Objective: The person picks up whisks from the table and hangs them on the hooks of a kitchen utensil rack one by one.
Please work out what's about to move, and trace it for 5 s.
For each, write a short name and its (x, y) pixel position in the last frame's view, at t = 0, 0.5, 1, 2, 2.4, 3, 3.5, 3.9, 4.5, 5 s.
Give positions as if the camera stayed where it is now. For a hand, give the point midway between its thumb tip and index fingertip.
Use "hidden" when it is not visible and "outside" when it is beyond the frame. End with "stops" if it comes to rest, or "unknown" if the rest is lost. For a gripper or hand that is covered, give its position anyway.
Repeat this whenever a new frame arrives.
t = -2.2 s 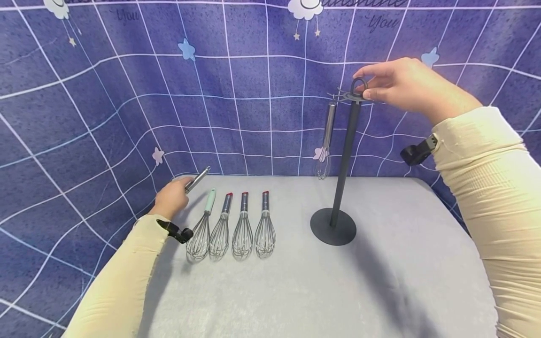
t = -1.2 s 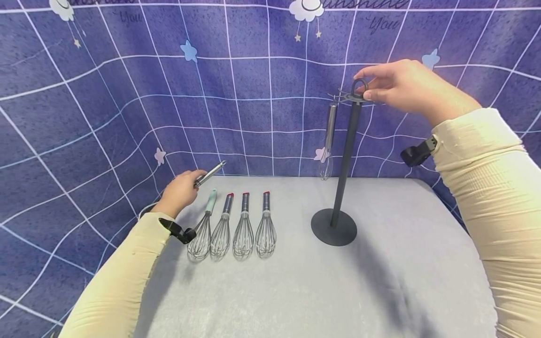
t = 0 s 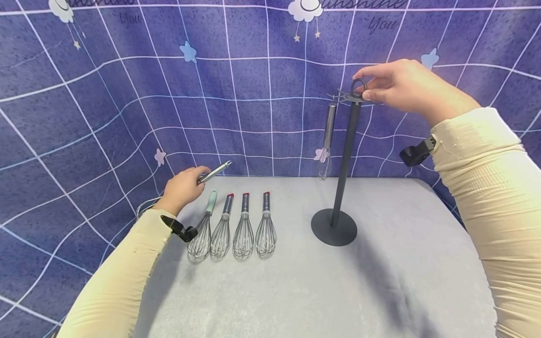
large steel-handled whisk: (199, 182) (204, 179) (214, 175) (227, 168) (230, 163) (238, 158) (240, 155) (244, 152) (253, 148) (261, 142)
left hand: (201, 177) (207, 174) (217, 169) (232, 161) (236, 157) (244, 152) (247, 149) (250, 146) (258, 141) (265, 135)

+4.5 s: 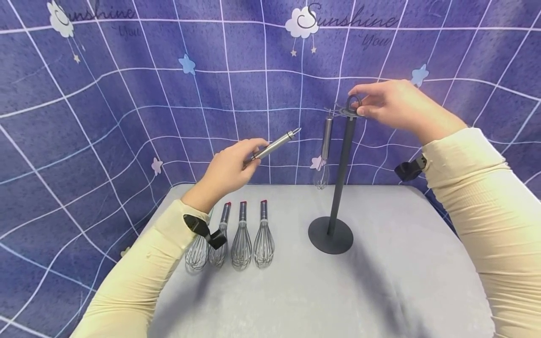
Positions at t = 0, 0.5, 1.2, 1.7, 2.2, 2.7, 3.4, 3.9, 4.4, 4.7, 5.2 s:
large steel-handled whisk: (254, 159) (261, 153) (274, 152) (279, 150) (284, 152) (286, 153) (289, 156) (293, 159) (300, 162) (303, 164) (311, 167)
left hand: (258, 152) (265, 147) (278, 144) (283, 144) (288, 145) (291, 146) (293, 149) (295, 152) (300, 155) (304, 156) (309, 159)

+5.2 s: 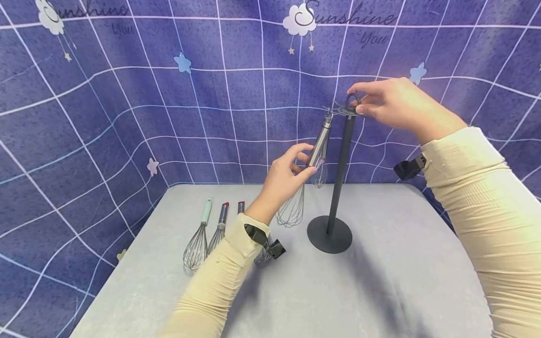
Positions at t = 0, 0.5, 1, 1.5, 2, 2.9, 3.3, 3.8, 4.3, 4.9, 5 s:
large steel-handled whisk: (310, 166) (315, 167) (318, 168) (322, 167) (325, 167) (327, 166) (327, 165) (324, 161) stops
left hand: (308, 158) (313, 159) (315, 159) (318, 160) (321, 162) (323, 163) (321, 162) (313, 161) (309, 161) stops

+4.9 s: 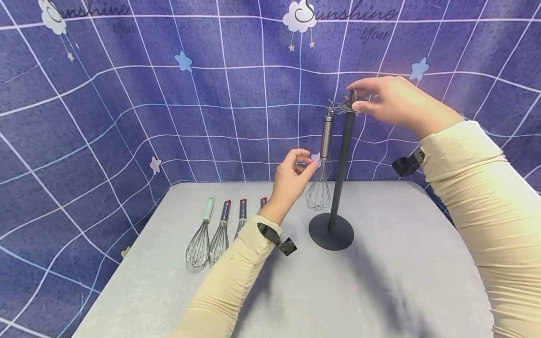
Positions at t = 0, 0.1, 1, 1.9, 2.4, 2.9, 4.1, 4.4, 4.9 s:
left hand: (308, 159) (307, 159) (300, 157) (244, 164) (224, 169) (211, 179) (204, 187) (203, 192) (200, 197)

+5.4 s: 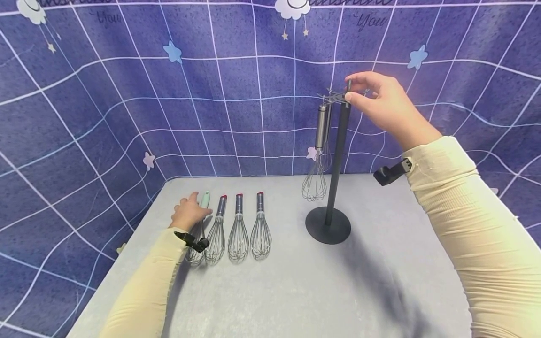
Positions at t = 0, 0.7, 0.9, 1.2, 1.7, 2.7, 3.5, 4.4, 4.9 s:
mint green-handled whisk: (200, 223) (200, 223) (200, 224) (198, 222) (195, 218) (195, 203) (199, 193) (213, 179) (222, 174)
left hand: (198, 201) (197, 207) (197, 208) (196, 206) (193, 206) (196, 194) (203, 184) (218, 169) (228, 163)

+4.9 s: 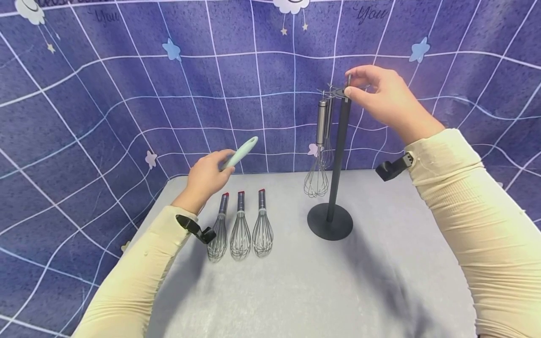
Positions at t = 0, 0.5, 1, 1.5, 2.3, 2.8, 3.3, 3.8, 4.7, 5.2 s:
mint green-handled whisk: (222, 172) (227, 167) (231, 163) (236, 160) (251, 156) (258, 151) (266, 148) (272, 145) (280, 146) (288, 151)
left hand: (229, 161) (234, 156) (241, 153) (248, 149) (262, 143) (269, 138) (278, 133) (284, 130) (292, 131) (298, 134)

